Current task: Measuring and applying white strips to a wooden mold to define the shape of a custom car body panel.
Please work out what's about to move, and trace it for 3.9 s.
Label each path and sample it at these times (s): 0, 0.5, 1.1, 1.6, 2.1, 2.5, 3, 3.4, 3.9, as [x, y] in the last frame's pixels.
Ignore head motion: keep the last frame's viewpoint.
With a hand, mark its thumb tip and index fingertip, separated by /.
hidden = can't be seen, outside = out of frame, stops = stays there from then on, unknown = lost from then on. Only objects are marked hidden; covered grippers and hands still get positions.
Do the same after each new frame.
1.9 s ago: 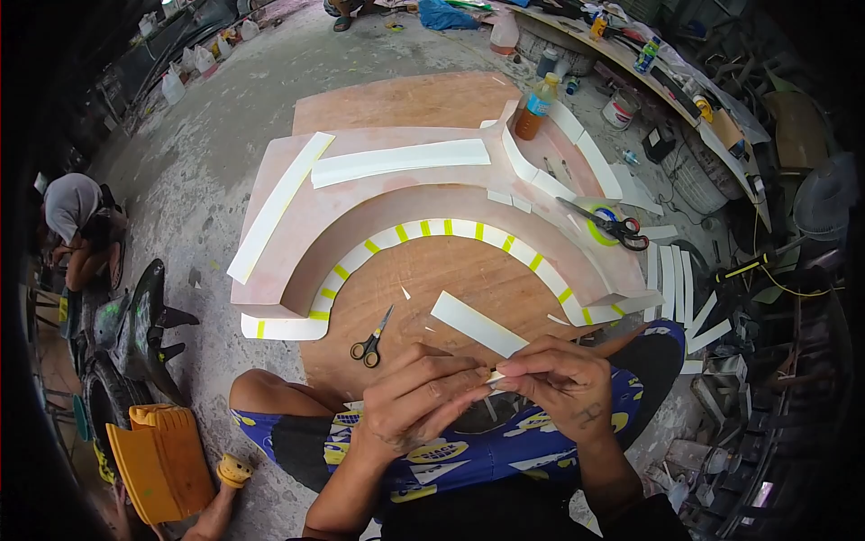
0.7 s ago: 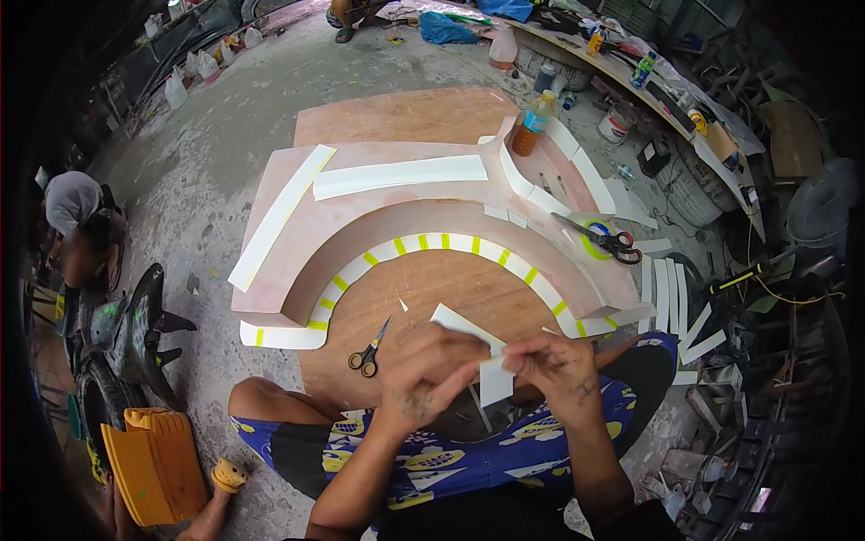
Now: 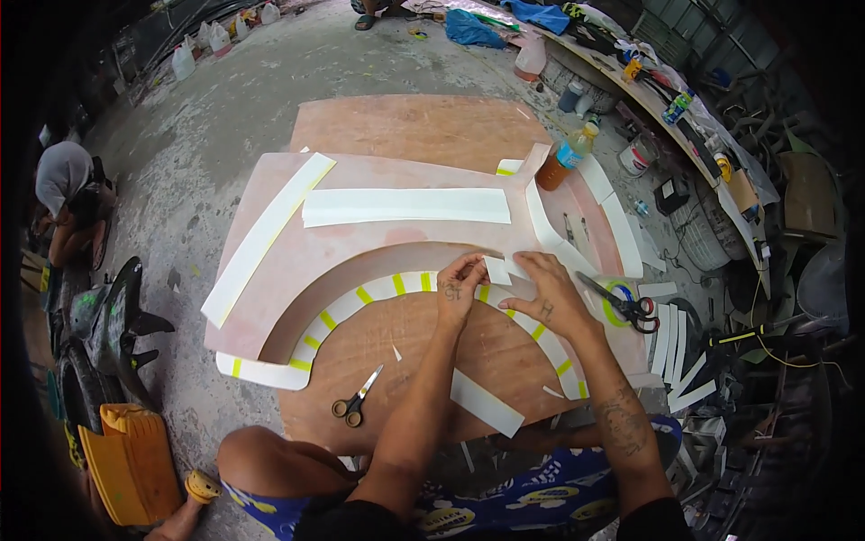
right hand: [512, 297]/[518, 256] [511, 286]/[513, 263] [505, 291]/[504, 274] stops

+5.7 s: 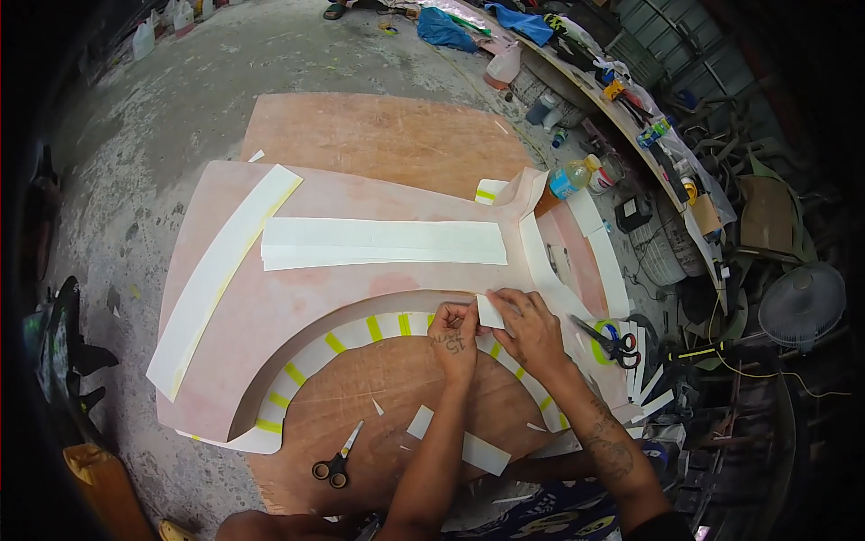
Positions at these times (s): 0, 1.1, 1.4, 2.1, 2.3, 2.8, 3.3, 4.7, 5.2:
small black and yellow scissors: [338, 458] [338, 458] [338, 458] [338, 458] [338, 458] [338, 458] [338, 458] [464, 382] [495, 354]
left hand: [473, 304]/[472, 313] [470, 298]/[464, 310] [471, 296]/[459, 307] [471, 296]/[460, 307] [469, 297]/[459, 308] [449, 298]/[470, 309] [384, 373]/[372, 372] [465, 402]/[455, 392] [497, 375]/[491, 370]
right hand: [500, 331]/[493, 291] [497, 330]/[496, 294] [495, 322]/[492, 289] [502, 326]/[482, 292] [500, 329]/[480, 294] [496, 336]/[503, 295] [491, 347]/[498, 302] [498, 332]/[492, 301] [504, 327]/[497, 302]

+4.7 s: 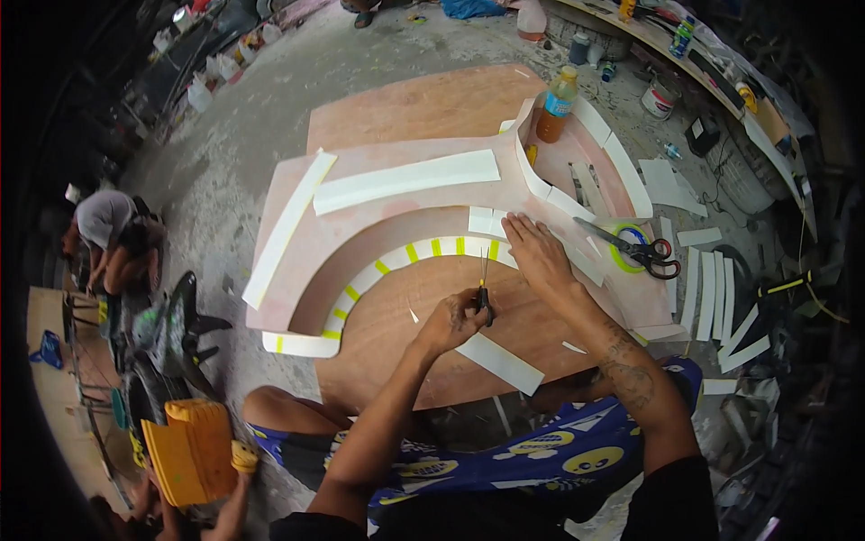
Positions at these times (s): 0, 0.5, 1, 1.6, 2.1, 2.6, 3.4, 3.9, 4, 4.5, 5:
small black and yellow scissors: [482, 291] [498, 259] [496, 256] [497, 252] [496, 252] [496, 254] [442, 304] [406, 339] [402, 347] [407, 334] [403, 327]
left hand: [488, 312]/[486, 306] [508, 282]/[511, 281] [512, 274]/[501, 282] [513, 267]/[504, 280] [510, 266]/[506, 275] [511, 268]/[508, 274] [450, 322]/[434, 319] [409, 351]/[399, 347] [395, 329]/[387, 329] [406, 336]/[398, 335] [402, 341]/[398, 336]
right hand: [519, 248]/[510, 220] [522, 241]/[513, 219] [520, 237]/[513, 218] [521, 239]/[514, 219] [519, 240]/[513, 219] [519, 239]/[514, 219] [515, 242]/[512, 211] [513, 245]/[511, 208] [507, 246]/[503, 207] [494, 344]/[502, 326] [493, 358]/[501, 333]

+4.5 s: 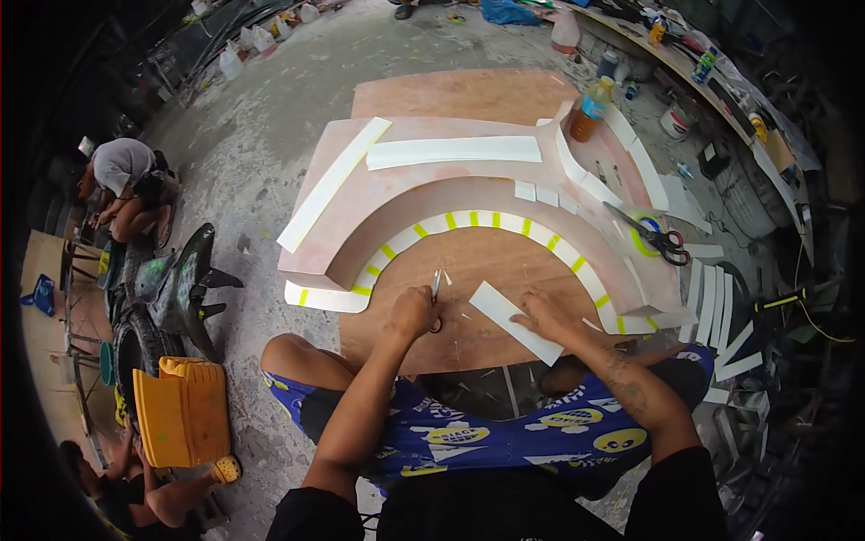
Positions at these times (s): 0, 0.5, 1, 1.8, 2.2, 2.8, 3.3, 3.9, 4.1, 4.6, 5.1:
small black and yellow scissors: [434, 300] [428, 296] [430, 299] [456, 321] [453, 324] [453, 327] [450, 330] [451, 330] [452, 330] [450, 329] [420, 314]
wide white strip: [515, 322] [515, 324] [516, 322] [507, 312] [503, 318] [500, 320] [501, 320] [496, 322] [493, 326] [504, 332] [504, 332]
small white adhesive square: hidden hidden hidden hidden hidden hidden hidden hidden [468, 296] [469, 287] [494, 300]
left hand: [433, 303]/[425, 301] [426, 309]/[422, 305] [435, 320]/[424, 308] [449, 354]/[458, 317] [441, 352]/[457, 318] [446, 345]/[460, 323] [456, 352]/[460, 334] [453, 347]/[464, 332] [455, 348]/[465, 337] [447, 350]/[459, 336] [414, 326]/[414, 308]
right hand: [517, 318]/[525, 302] [513, 334]/[522, 310] [508, 323]/[515, 300] [502, 300]/[499, 296] [495, 300]/[493, 299] [493, 300]/[495, 303] [493, 299]/[497, 302] [489, 308]/[491, 299] [493, 298]/[485, 272] [496, 307]/[479, 282] [495, 300]/[496, 284]

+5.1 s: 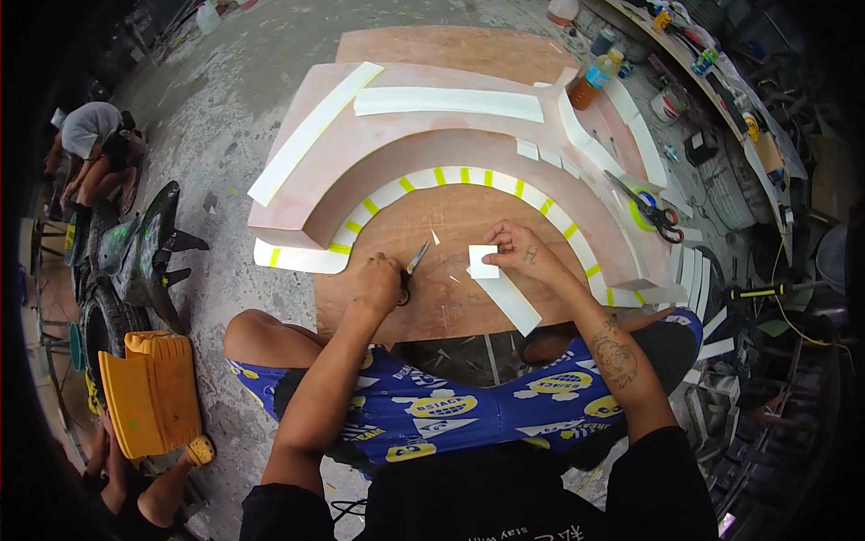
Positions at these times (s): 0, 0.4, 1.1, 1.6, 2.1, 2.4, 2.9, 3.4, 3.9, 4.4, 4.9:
wide white strip: [510, 300] [507, 294] [506, 282] stops
small white adhesive square: [484, 261] [456, 286] [486, 335] [484, 340] [484, 339] [482, 338] stops
left hand: [395, 286]/[395, 267] [449, 282]/[445, 274] [481, 326]/[478, 326] [483, 325]/[481, 320] [487, 323]/[473, 321] [488, 324]/[472, 319] [489, 325]/[475, 320] [483, 320]/[467, 317] [475, 328]/[467, 323] stops
right hand: [485, 260]/[487, 244] [494, 298]/[495, 276] [485, 345]/[481, 340] [487, 335]/[481, 337] [485, 336]/[481, 340] [485, 335]/[483, 341] [489, 334]/[482, 342] [487, 334]/[482, 344] [488, 331]/[479, 337] stops

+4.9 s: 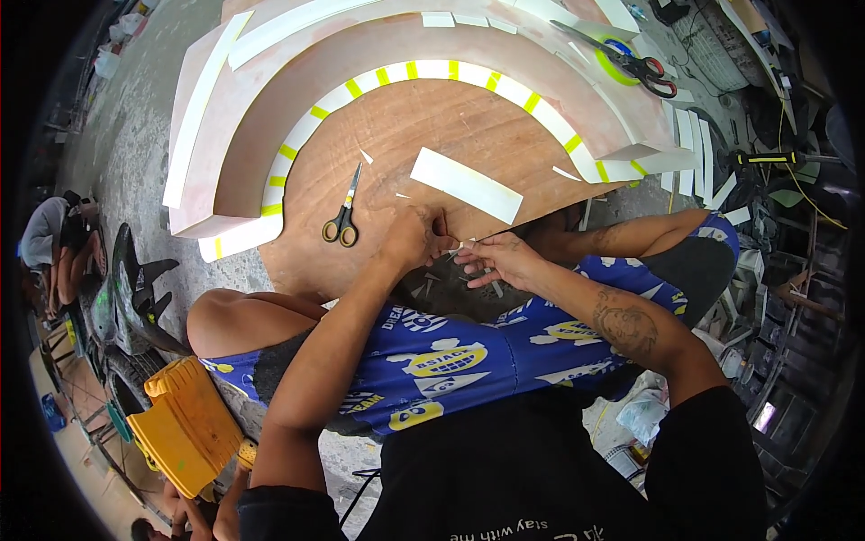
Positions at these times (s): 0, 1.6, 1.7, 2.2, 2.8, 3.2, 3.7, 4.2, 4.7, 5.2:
small white adhesive square: [459, 248] [482, 229] [482, 234] [491, 228] [489, 233] [475, 242] [462, 275] [456, 196] [420, 87] [422, 50]
left hand: [451, 242]/[440, 241] [460, 236]/[467, 203] [464, 240]/[472, 206] [469, 237]/[478, 210] [465, 235]/[474, 214] [440, 225]/[449, 204] [437, 251]/[446, 232] [424, 188]/[432, 162] [413, 80]/[408, 68] [412, 54]/[411, 45]
right hand: [468, 242]/[461, 253] [499, 232]/[501, 210] [506, 237]/[499, 211] [514, 233]/[507, 202] [510, 234]/[502, 210] [506, 232]/[499, 211] [484, 254]/[474, 233] [487, 193]/[479, 171] [455, 74]/[455, 72] [442, 49]/[438, 25]

